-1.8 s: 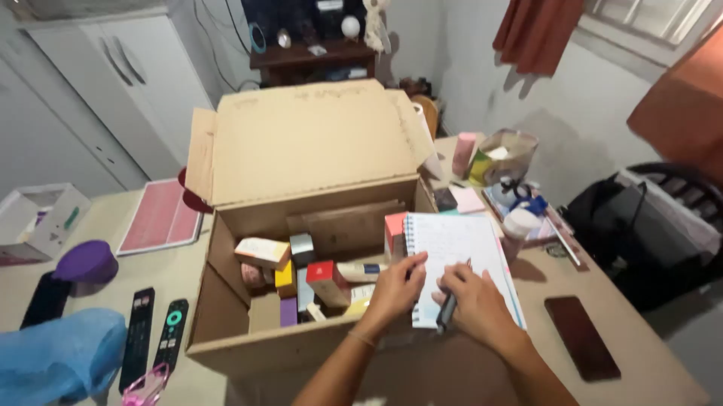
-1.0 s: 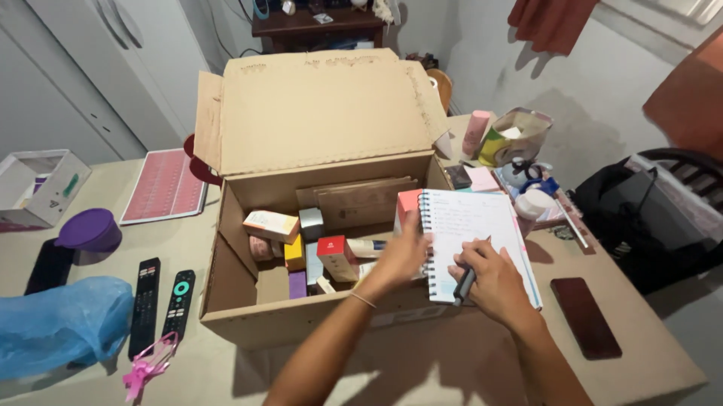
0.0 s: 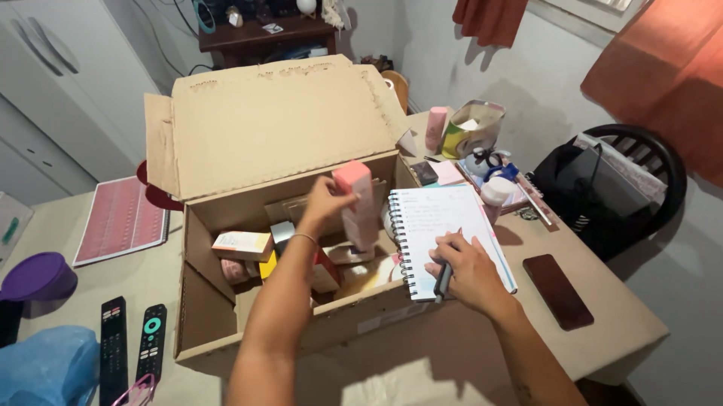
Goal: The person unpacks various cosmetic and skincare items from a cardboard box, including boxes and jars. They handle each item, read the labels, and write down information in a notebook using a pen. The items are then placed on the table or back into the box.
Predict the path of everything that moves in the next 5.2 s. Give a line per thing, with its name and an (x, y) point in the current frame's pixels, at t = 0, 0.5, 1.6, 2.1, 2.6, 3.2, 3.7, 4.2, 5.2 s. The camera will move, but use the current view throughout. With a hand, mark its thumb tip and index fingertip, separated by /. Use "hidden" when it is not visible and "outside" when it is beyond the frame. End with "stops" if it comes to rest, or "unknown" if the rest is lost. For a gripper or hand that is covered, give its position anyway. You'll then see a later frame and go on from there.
dark gray pen: (445, 274) (447, 274) (443, 277) (445, 277) (477, 201) (491, 186) (495, 212) (480, 193) (456, 194)
tall pink and white carton with coral top: (357, 206) (340, 186) (339, 193) (336, 196) (347, 203) (348, 211) (357, 232) (359, 235) (364, 238)
left hand: (356, 198)/(339, 187) (322, 153)/(319, 159) (323, 155)/(317, 163) (321, 156)/(316, 166) (339, 163)/(329, 170) (342, 170)/(341, 178) (368, 181)/(374, 196) (373, 183)/(378, 200) (381, 187)/(387, 204)
right hand: (427, 268)/(435, 259) (428, 268)/(433, 257) (424, 269)/(432, 259) (426, 269)/(433, 259) (438, 218)/(438, 203) (449, 200)/(452, 198) (463, 221)/(478, 221) (428, 216)/(433, 212) (426, 218)/(428, 213)

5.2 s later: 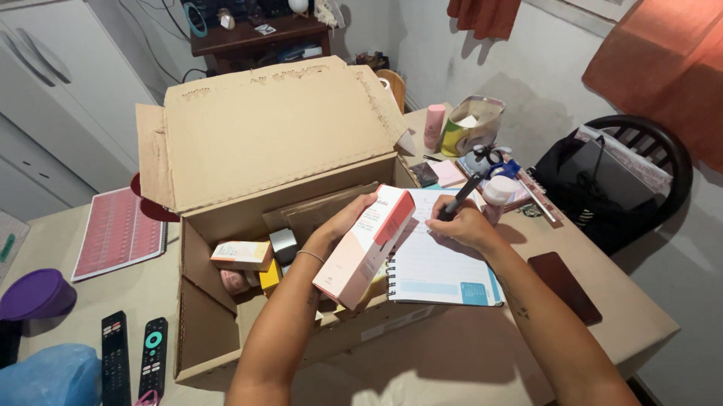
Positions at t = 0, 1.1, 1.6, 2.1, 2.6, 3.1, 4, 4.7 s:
dark gray pen: (459, 200) (459, 198) (460, 197) (462, 195) (460, 186) (438, 203) (439, 202) (448, 197)
tall pink and white carton with coral top: (365, 246) (367, 246) (366, 246) (367, 246) (351, 232) (344, 214) stops
left hand: (381, 194)/(387, 211) (383, 196)/(389, 213) (384, 194)/(389, 213) (384, 196)/(392, 214) (360, 183)/(369, 201) (340, 167)/(338, 184) stops
right hand: (428, 225)/(430, 220) (430, 225)/(434, 221) (431, 223)/(435, 220) (432, 224)/(436, 221) (425, 215)/(429, 208) (405, 229)/(407, 221) (406, 231)/(407, 224) (414, 222)/(417, 217)

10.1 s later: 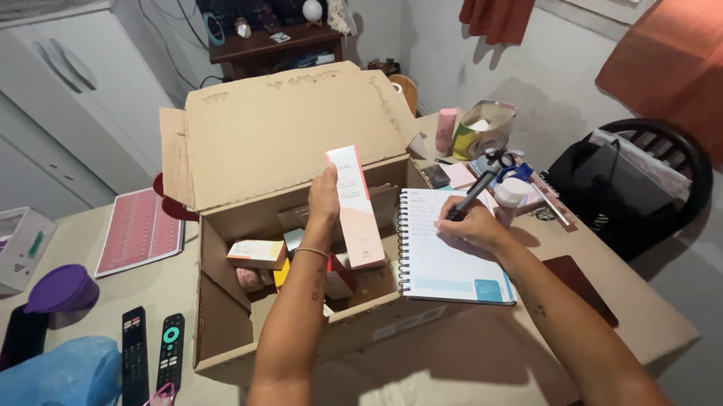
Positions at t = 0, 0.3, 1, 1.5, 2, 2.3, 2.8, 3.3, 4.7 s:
tall pink and white carton with coral top: (355, 206) (355, 206) (357, 206) (357, 206) (357, 205) (356, 205) (357, 205) (379, 233) (387, 242)
left hand: (341, 165)/(344, 176) (339, 164)/(343, 177) (337, 163)/(339, 170) (338, 163)/(340, 170) (336, 162)/(338, 168) (336, 161)/(337, 168) (338, 163)/(338, 168) (378, 184)/(395, 197) (398, 189)/(408, 209)
right hand: (436, 227)/(438, 218) (435, 226)/(436, 218) (434, 228)/(435, 221) (437, 227)/(438, 220) (437, 228)/(440, 220) (438, 226)/(439, 219) (437, 225)/(440, 221) (440, 227)/(443, 222) (450, 227)/(453, 222)

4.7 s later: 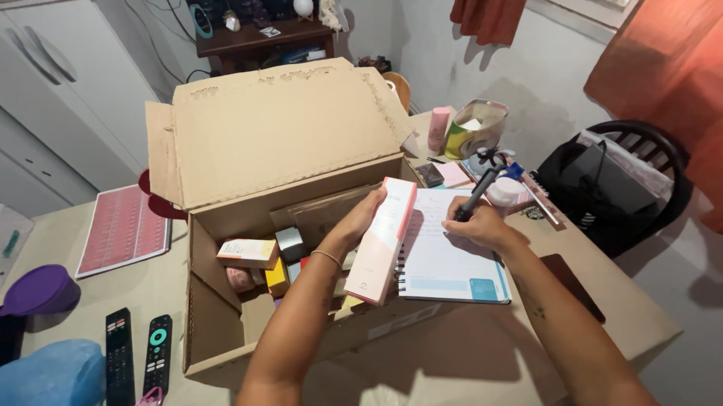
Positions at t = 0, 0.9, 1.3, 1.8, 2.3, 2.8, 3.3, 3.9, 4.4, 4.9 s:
dark gray pen: (473, 197) (473, 198) (473, 196) (475, 192) (546, 200) (450, 198) (504, 160) (640, 163) (554, 153) (496, 158)
tall pink and white carton with coral top: (381, 240) (382, 240) (382, 240) (382, 240) (381, 241) (371, 202) (452, 151) (622, 158) (553, 145) (506, 145)
left hand: (392, 188)/(402, 207) (391, 190)/(401, 206) (390, 190)/(399, 206) (391, 189)/(401, 205) (390, 189)/(400, 205) (342, 162)/(355, 167) (390, 183)/(390, 184) (439, 222)/(423, 194) (526, 166)/(514, 131) (497, 158)/(482, 135)
right hand: (443, 226)/(446, 220) (442, 228)/(446, 224) (444, 227)/(446, 223) (444, 227)/(447, 223) (495, 184)/(509, 189) (426, 186)/(414, 175) (453, 144)/(442, 139) (590, 153)/(602, 147) (535, 166)/(532, 137) (485, 165)/(484, 140)

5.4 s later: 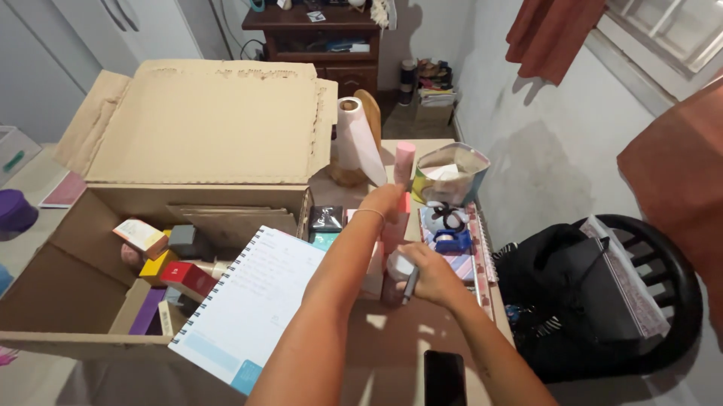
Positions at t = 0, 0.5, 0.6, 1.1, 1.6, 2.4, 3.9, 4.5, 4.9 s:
dark gray pen: (411, 284) (409, 261) (406, 252) (411, 248) (391, 294) (268, 277) stops
white spiral notebook: (255, 307) (255, 307) (255, 307) (255, 307) (255, 307) (301, 299) (257, 305) stops
pink bottle with white cap: (398, 276) (398, 254) (395, 247) (393, 240) (390, 234) stops
small red and white carton: (190, 281) (190, 281) (190, 281) (190, 281) (190, 281) (190, 281) (179, 227) (137, 258) (125, 284)
left hand: (395, 228)/(400, 198) (397, 210)/(390, 178) (392, 208)/(385, 173) (332, 230)/(327, 187) (201, 266)/(203, 246) (69, 238)/(81, 220) (152, 211)/(155, 208) (123, 250)/(131, 236) (113, 274)/(134, 243)
right hand: (392, 290)/(396, 247) (398, 256)/(401, 237) (397, 248)/(402, 232) (394, 242)/(405, 214) (356, 267)/(361, 234) (313, 303)/(342, 295) (150, 356)/(159, 339) (151, 354)/(157, 339) (157, 350)/(159, 337)

